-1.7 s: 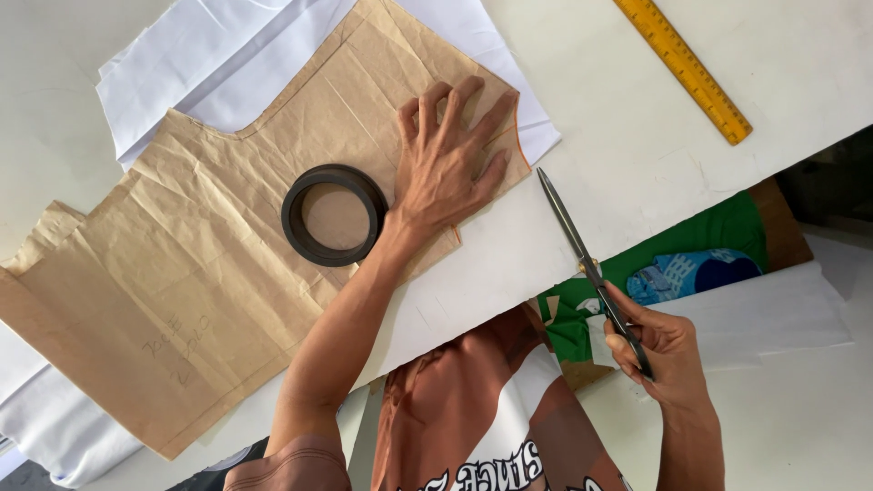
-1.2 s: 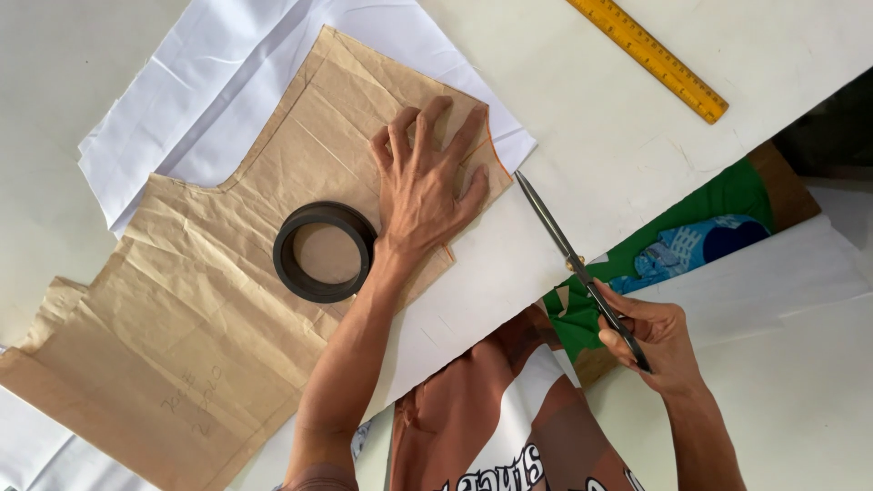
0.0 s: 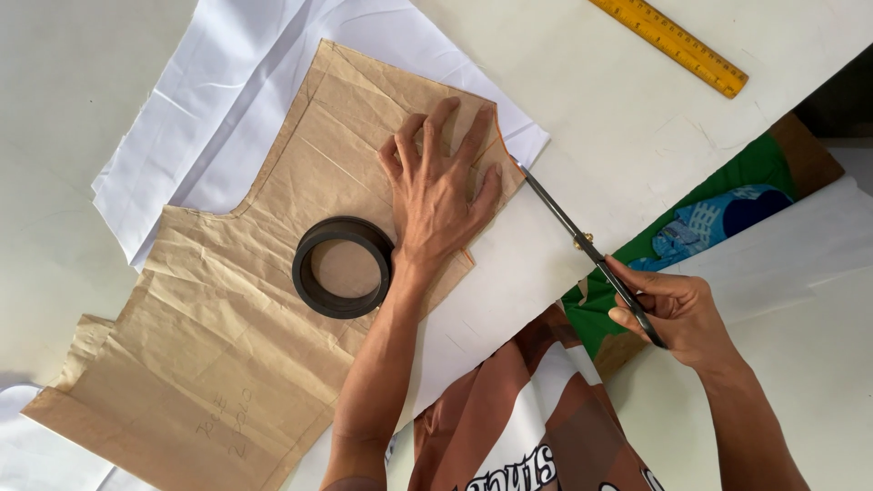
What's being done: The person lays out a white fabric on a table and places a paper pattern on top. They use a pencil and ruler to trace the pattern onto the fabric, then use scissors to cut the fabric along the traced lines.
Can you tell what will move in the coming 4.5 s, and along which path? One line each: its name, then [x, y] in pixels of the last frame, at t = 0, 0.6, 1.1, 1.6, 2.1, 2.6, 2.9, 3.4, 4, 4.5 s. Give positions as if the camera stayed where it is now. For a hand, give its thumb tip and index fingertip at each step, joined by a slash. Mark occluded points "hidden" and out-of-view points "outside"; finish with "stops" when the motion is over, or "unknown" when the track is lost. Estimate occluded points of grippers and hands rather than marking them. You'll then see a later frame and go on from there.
black tailor's scissors: [589, 248] [588, 251] [586, 252] [574, 248] [558, 245] [542, 243] [537, 244] [530, 239] [518, 231] [509, 230]
left hand: [490, 165]/[488, 112] [491, 166]/[489, 111] [493, 168]/[490, 112] [495, 167]/[494, 110] [503, 165]/[498, 108] [505, 159]/[497, 109] [505, 159]/[498, 108] [506, 153]/[500, 105] [482, 153]/[504, 104] [479, 158]/[502, 103]
right hand: [613, 319]/[610, 262] [613, 324]/[610, 267] [608, 322]/[605, 266] [594, 320]/[594, 263] [567, 315]/[573, 265] [541, 316]/[557, 265] [532, 315]/[550, 265] [519, 305]/[541, 253] [503, 295]/[527, 247] [490, 299]/[520, 247]

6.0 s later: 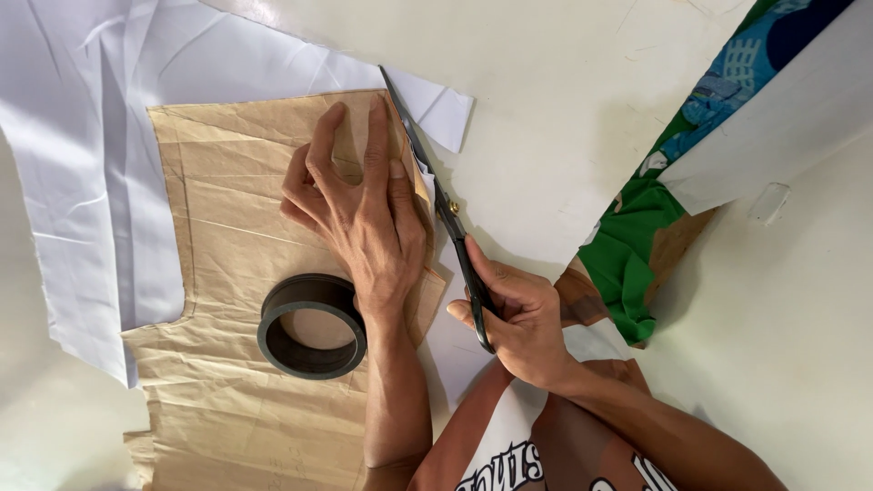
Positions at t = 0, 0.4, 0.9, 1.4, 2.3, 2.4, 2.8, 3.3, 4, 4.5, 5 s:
black tailor's scissors: [450, 221] [511, 172] [592, 134] [589, 51] [547, 75] [549, 73] [534, 75] [517, 74] [483, 80] [462, 79] [457, 81]
small triangular white fabric scrap: [439, 112] [514, 74] [543, 19] stops
left hand: [387, 163]/[382, 104] [394, 163]/[378, 111] [360, 150]/[346, 148] [365, 126]/[250, 132] [359, 121]/[251, 129] [363, 123]/[252, 129] [361, 122]/[251, 130] [363, 123]/[252, 129] [360, 122]/[252, 130] [360, 121]/[251, 131] [297, 165]/[221, 146]
right hand: [459, 303]/[466, 241] [518, 268]/[534, 202] [674, 204]/[634, 141] [716, 45]/[634, 37] [654, 111]/[583, 63] [656, 105]/[585, 65] [636, 116]/[568, 62] [616, 116]/[548, 60] [582, 119]/[517, 71] [559, 114]/[498, 69] [563, 117]/[489, 71]

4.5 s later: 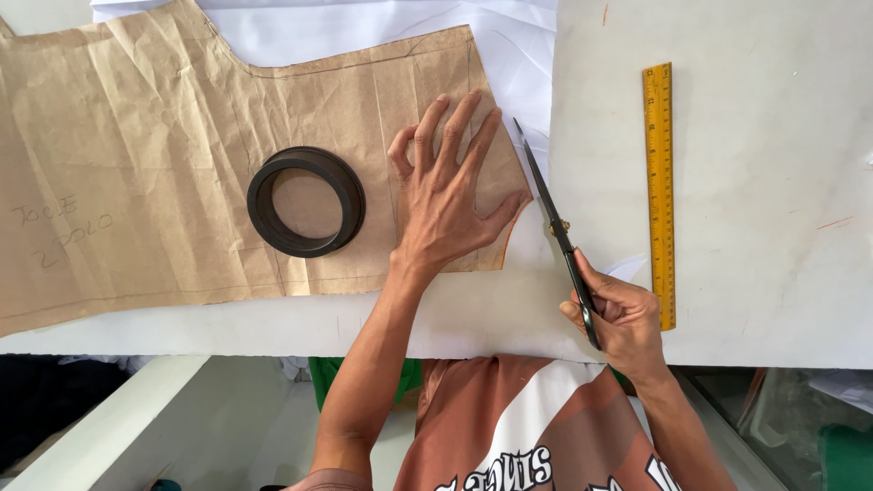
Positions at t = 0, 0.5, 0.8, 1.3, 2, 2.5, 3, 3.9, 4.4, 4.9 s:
black tailor's scissors: [561, 235] [560, 233] [555, 218] [552, 212] [543, 195] [539, 182] [537, 171] [527, 146] [529, 147] [589, 114]
left hand: [526, 188]/[499, 115] [476, 149]/[478, 93] [480, 148]/[478, 79] [481, 145]/[477, 81] [481, 147]/[476, 79] [481, 145]/[476, 77] [482, 145]/[477, 78] [479, 145]/[477, 76] [478, 144]/[475, 74] [469, 150]/[470, 79]
right hand: [567, 304]/[577, 256] [568, 308]/[576, 252] [565, 295]/[572, 241] [558, 289]/[568, 232] [549, 272]/[559, 219] [546, 261]/[557, 206] [544, 251]/[555, 196] [535, 231]/[546, 170] [538, 229]/[549, 172] [644, 162]/[616, 128]

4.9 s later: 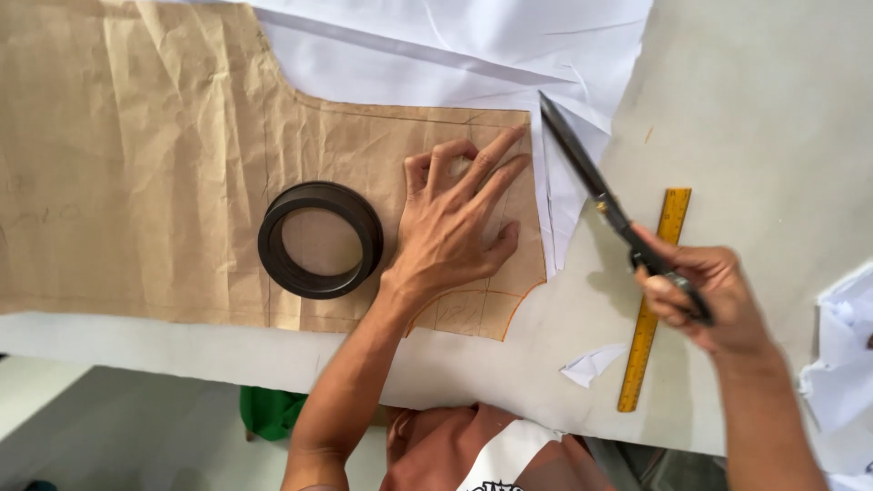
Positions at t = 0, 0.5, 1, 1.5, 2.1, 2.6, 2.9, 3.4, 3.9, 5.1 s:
black tailor's scissors: [614, 214] [678, 135] [683, 108] [683, 100] [663, 98] [647, 95] [648, 94] [640, 92] [632, 95] [591, 91]
left hand: [504, 227]/[523, 164] [511, 225]/[534, 164] [522, 231]/[535, 167] [521, 227]/[533, 165] [518, 226]/[531, 165] [520, 226]/[532, 163] [519, 225]/[532, 164] [517, 226]/[531, 162] [517, 225]/[531, 162] [514, 220]/[528, 162]
right hand: [656, 273]/[636, 234] [765, 188]/[716, 128] [786, 154]/[716, 97] [783, 147]/[713, 90] [764, 144]/[693, 85] [747, 140]/[674, 83] [748, 140]/[677, 80] [738, 134]/[666, 79] [731, 137]/[663, 79] [678, 139]/[618, 79]

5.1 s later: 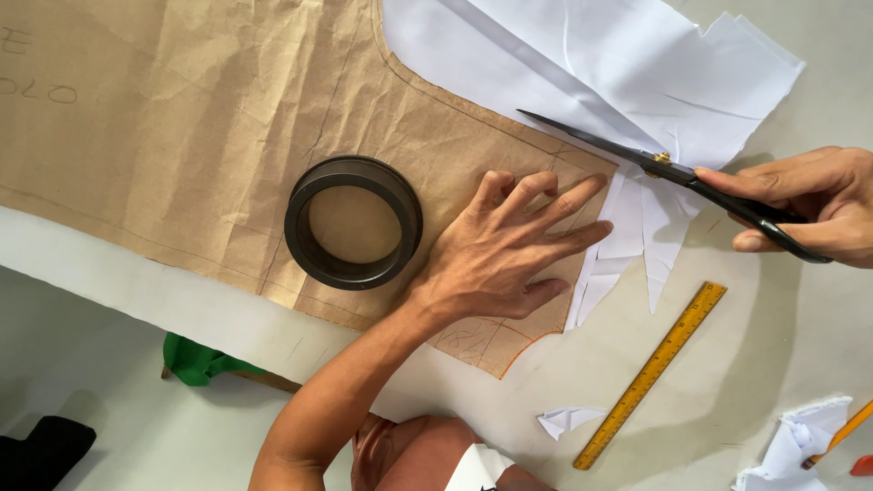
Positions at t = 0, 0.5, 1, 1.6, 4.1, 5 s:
black tailor's scissors: [668, 169] [663, 167] [692, 186] [688, 437] [406, 420] [344, 394]
brown paper pattern: [280, 143] [280, 143] [280, 143] [280, 143] [145, 93] [124, 72]
left hand: [557, 272]/[601, 226] [556, 272]/[601, 226] [558, 282]/[604, 230] [541, 367]/[563, 319] [274, 252]/[281, 255] [231, 196]/[242, 233]
right hand: [736, 247]/[701, 169] [733, 245]/[698, 167] [759, 268]/[733, 193] [689, 490]/[688, 453] [360, 467]/[394, 430] [296, 454]/[340, 415]

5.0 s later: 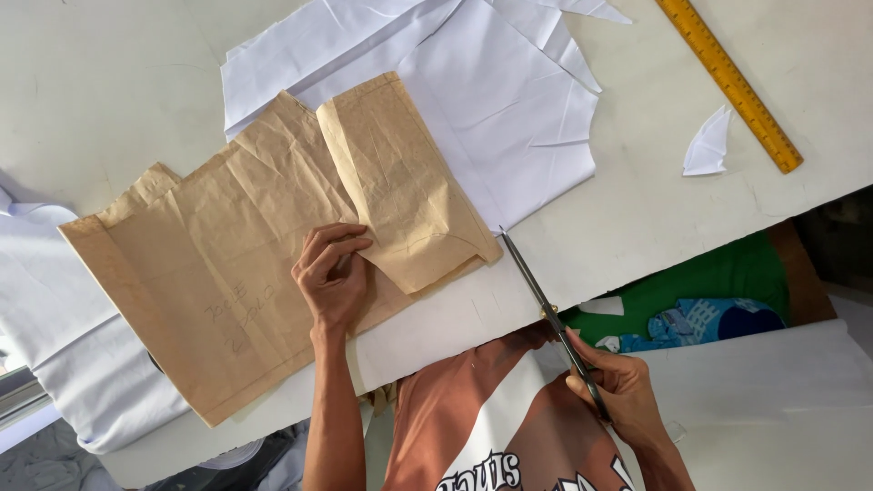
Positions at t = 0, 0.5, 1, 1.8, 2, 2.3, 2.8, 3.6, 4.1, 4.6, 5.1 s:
black tailor's scissors: [551, 315] [539, 313] [539, 309] [531, 291] [527, 285] [525, 278] [517, 266] [504, 246] [500, 235] [494, 221] [487, 208]
brown paper pattern: [280, 252] [279, 248] [280, 244] [281, 239] [281, 238] [279, 238] [278, 237] [280, 234] stops
right hand: [567, 377]/[567, 331] [546, 375]/[554, 325] [548, 373]/[556, 322] [538, 354]/[545, 305] [535, 349]/[541, 298] [535, 342]/[537, 291] [528, 331]/[531, 281] [516, 309]/[519, 260] [511, 298]/[514, 250] [505, 286]/[510, 237] [499, 272]/[504, 224]

